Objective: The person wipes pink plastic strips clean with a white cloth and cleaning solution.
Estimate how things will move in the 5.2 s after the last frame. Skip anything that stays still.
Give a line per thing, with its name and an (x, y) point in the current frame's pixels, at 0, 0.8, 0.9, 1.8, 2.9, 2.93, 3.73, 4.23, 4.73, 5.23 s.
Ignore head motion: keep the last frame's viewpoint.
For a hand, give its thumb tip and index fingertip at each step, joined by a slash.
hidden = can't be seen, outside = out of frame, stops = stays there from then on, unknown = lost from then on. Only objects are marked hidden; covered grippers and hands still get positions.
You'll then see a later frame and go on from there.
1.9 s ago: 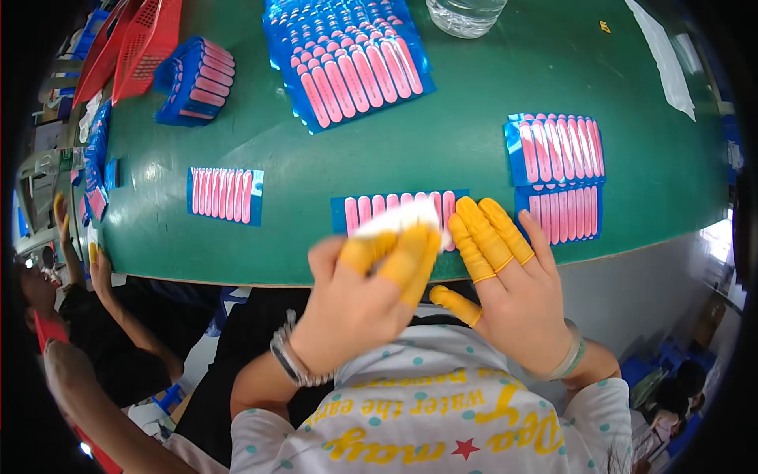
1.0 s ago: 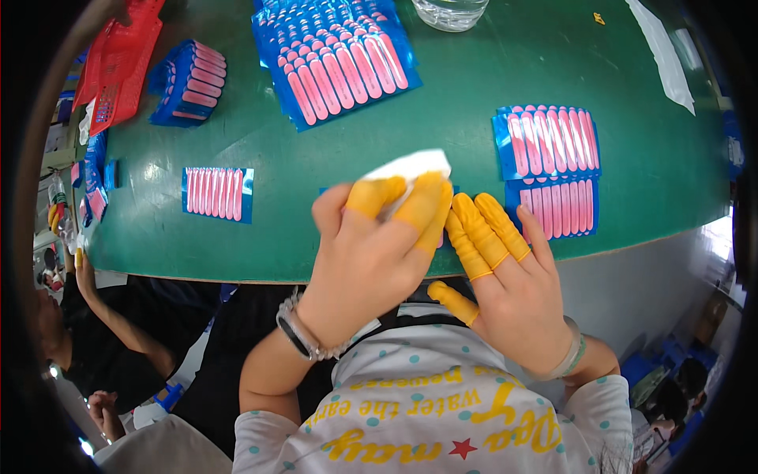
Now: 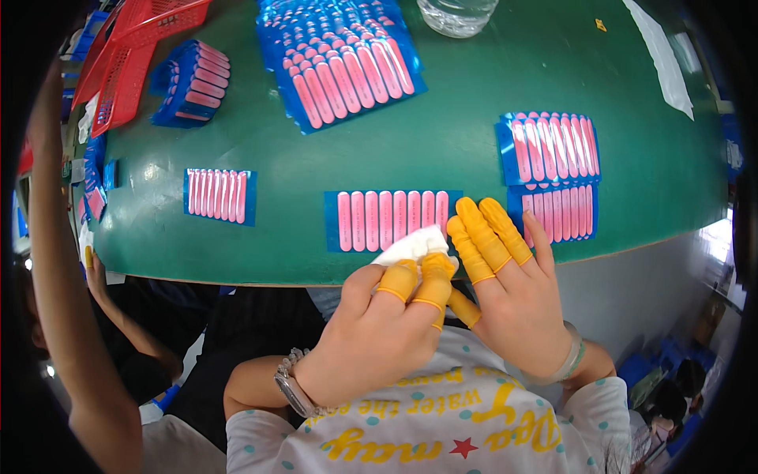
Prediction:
white cloth: (416, 248) (360, 228) (362, 227) (304, 194) (367, 273) (368, 271) (400, 195) (403, 194) (414, 273) (293, 226)
blue sheet with pink strips: (393, 220) (538, 150) (549, 143) stops
blue sheet with pink strips: (352, 82) (352, 82) (352, 82) (352, 82) (373, 232) (373, 232) (423, 231) (426, 234) (372, 232) (393, 262)
left hand: (416, 308)/(434, 273) (333, 260)/(343, 231) (328, 248)/(336, 224) (301, 242)/(274, 211) (367, 318)/(384, 288) (366, 317)/(384, 287) (384, 264)/(406, 220) (388, 256)/(411, 211) (389, 312)/(422, 280) (279, 244)/(280, 214)
right hand: (455, 286)/(461, 228) (578, 224)/(574, 190) (606, 207)/(599, 171) (348, 194)/(364, 67) (407, 303)/(413, 237) (411, 301)/(416, 235) (437, 297)/(446, 238) (432, 300)/(443, 239) (439, 294)/(445, 231) (456, 310)/(434, 283)

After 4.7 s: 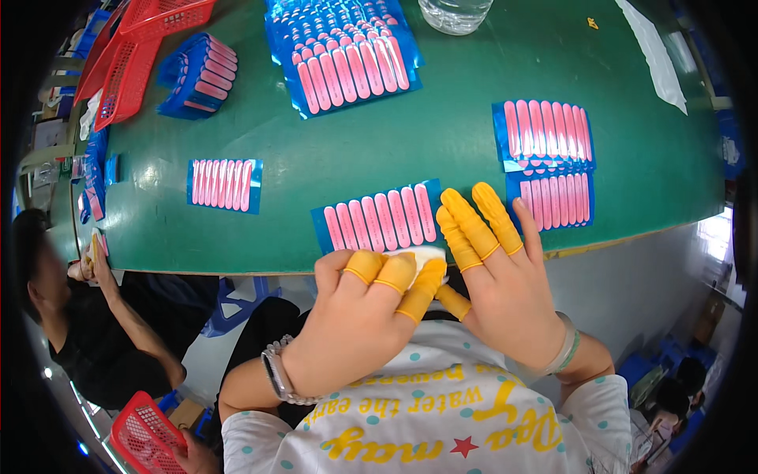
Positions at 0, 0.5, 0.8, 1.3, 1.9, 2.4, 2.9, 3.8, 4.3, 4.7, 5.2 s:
white cloth: (419, 261) (302, 214) (325, 203) (367, 207) (346, 147) (415, 146) (396, 141) (313, 34) (267, 159) (275, 178) (373, 191)
clear plastic bottle: (455, 13) (455, 13) (455, 13) (455, 13) (523, 20) (545, 54) (540, 61) (517, 38) outside outside outside
blue sheet with pink strips: (379, 220) (399, 248) (545, 135) stops
blue sheet with pink strips: (353, 73) (353, 73) (353, 73) (353, 73) (353, 73) (353, 73) (353, 73) (353, 73) (353, 73) (353, 73) (398, 201)
left hand: (395, 300)/(427, 267) (286, 233)/(290, 202) (304, 227)/(313, 196) (344, 224)/(337, 179) (329, 171)/(332, 121) (396, 176)/(388, 124) (384, 168)/(371, 118) (285, 72)/(284, 27) (257, 187)/(234, 144) (265, 207)/(249, 180) (356, 245)/(377, 209)
right hand: (443, 282)/(449, 219) (461, 297)/(439, 270) (588, 201)/(576, 169) (535, 38)/outside (535, 59)/outside (589, 67)/outside (589, 68)/outside (528, 81)/outside outside (400, 186)/(402, 76) (407, 307)/(422, 220)

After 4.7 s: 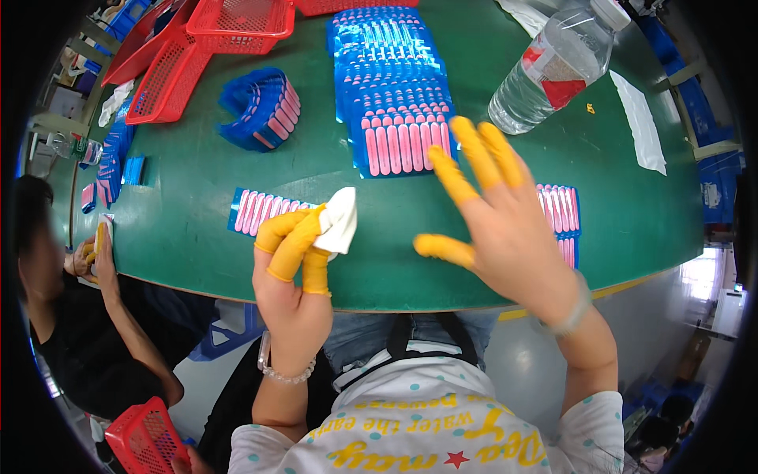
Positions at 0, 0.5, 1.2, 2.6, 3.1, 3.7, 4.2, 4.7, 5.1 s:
white cloth: (338, 222) (409, 243) (431, 286) (357, 256) (375, 242) (377, 245) (358, 241) (413, 292) (412, 298)
stack of blue sheets with pink strips: (390, 83) (390, 83) (390, 83) (390, 83) (390, 83) (384, 91) (405, 139) stops
blue sheet with pink strips: (407, 148) (429, 253) (421, 256) (434, 278) (545, 207) stops
blue sheet with pink strips: hidden (405, 142) (405, 142) (405, 142) (405, 142) (409, 175) (422, 220) (425, 271) (421, 273)
left hand: (322, 245)/(316, 219) (390, 287)/(412, 258) (417, 326)/(439, 296) (341, 278)/(354, 254) (352, 262)/(370, 239) (356, 262)/(368, 241) (337, 265)/(344, 238) (392, 320)/(418, 295) (396, 330)/(418, 309)
right hand: (438, 241)/(452, 158) (429, 339)/(445, 269) (457, 319)/(470, 263) (478, 325)/(459, 303) (592, 243)/(584, 220) (337, 118)/(365, 54) (422, 295)/(431, 219) (440, 337)/(442, 286) (440, 335)/(443, 284)

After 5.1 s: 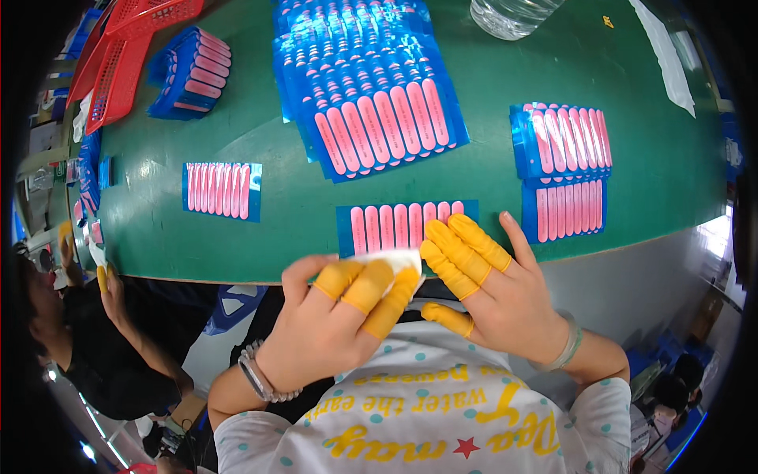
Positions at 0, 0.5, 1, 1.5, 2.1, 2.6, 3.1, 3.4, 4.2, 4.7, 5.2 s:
white cloth: (393, 263) (438, 201) (464, 174) (440, 291) (367, 240) (342, 222) (373, 193) (404, 258) (446, 178) (442, 205) (276, 239)
blue sheet with pink strips: (407, 228) (453, 216) (457, 241) (409, 223) (513, 200) (563, 144) stops
blue sheet with pink strips: (381, 127) (381, 127) (381, 127) (381, 127) (381, 127) (381, 127) (408, 220) (397, 218) (453, 222) (396, 211) (407, 227)
left hand: (377, 303)/(401, 277) (410, 262)/(439, 225) (430, 245)/(462, 207) (412, 324)/(436, 301) (332, 262)/(349, 234) (315, 253)/(333, 221) (342, 238)/(369, 202) (387, 297)/(409, 273) (417, 233)/(446, 199) (421, 263)/(445, 227) (267, 264)/(266, 237)
right hand: (433, 306)/(431, 243) (459, 294)/(468, 234) (470, 288)/(482, 233) (476, 292)/(483, 226) (578, 247)/(560, 222) (470, 242)/(475, 165) (428, 311)/(436, 234) (439, 298)/(449, 226) (457, 291)/(469, 219) (468, 280)/(478, 224) (471, 283)/(472, 224)

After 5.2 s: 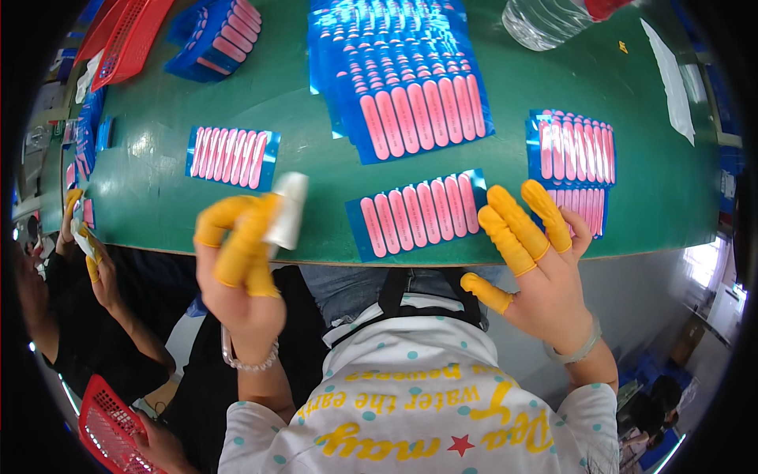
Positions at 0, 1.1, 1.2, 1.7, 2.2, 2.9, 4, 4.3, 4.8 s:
white cloth: (287, 212) (327, 181) (360, 187) (409, 245) (432, 239) (446, 268) (304, 178) (333, 190) (397, 225)
blue sheet with pink strips: (419, 214) (571, 154) (571, 154) (571, 154) (571, 154) (571, 154) hidden hidden hidden
blue sheet with pink strips: (423, 116) (420, 126) (426, 196) (419, 207) (418, 205) (414, 204) (570, 151) stops
blue sheet with pink strips: hidden hidden (426, 119) (426, 119) (426, 119) (426, 119) (426, 119) (416, 178) (412, 200)
left hand: (274, 239)/(277, 209) (302, 216)/(315, 180) (325, 217)/(352, 182) (387, 279)/(417, 258) (410, 282)/(436, 256) (424, 302)/(445, 281) (285, 211)/(300, 176) (311, 227)/(331, 191) (387, 266)/(405, 242)
right hand: (478, 276)/(486, 217) (435, 241)/(452, 146) (432, 300)/(448, 213) (453, 292)/(471, 215) (467, 284)/(487, 216) (468, 283)/(484, 215) (561, 203)/(574, 155) (438, 273)/(457, 184) (436, 301)/(443, 229)

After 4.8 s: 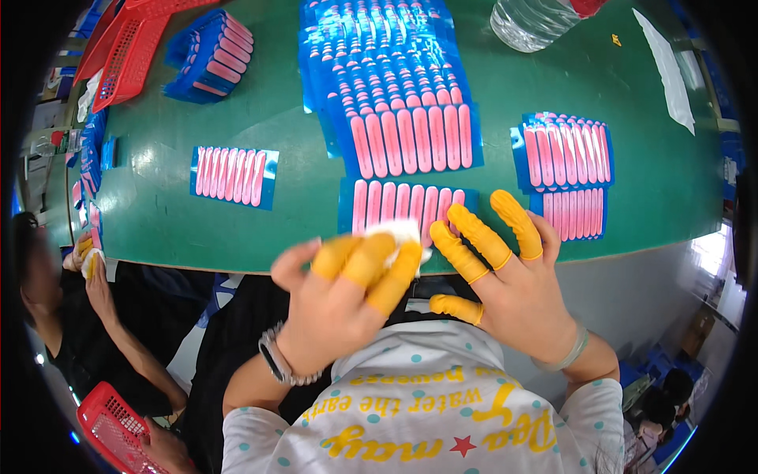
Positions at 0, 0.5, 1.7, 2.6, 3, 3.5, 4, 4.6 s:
white cloth: (396, 236) (399, 245) (443, 262) (319, 240) (336, 238) (380, 203) (397, 182) (436, 180)
blue sheet with pink strips: (409, 211) (407, 214) (403, 209) (478, 247) (568, 155) stops
blue sheet with pink strips: (411, 141) (411, 141) (411, 141) (411, 141) (411, 141) (421, 219) (426, 223) (459, 227)
left hand: (388, 276)/(404, 252) (388, 290)/(410, 265) (421, 304)/(450, 281) (310, 269)/(327, 242) (316, 266)/(334, 242) (347, 237)/(374, 206) (385, 242)/(402, 209) (417, 256)/(443, 221)
right hand: (437, 308)/(441, 238) (456, 288)/(471, 220) (465, 281)/(480, 224) (542, 283)/(527, 261) (613, 210)/(611, 175) (434, 309)/(450, 226) (430, 316)/(445, 243) (450, 305)/(468, 230)

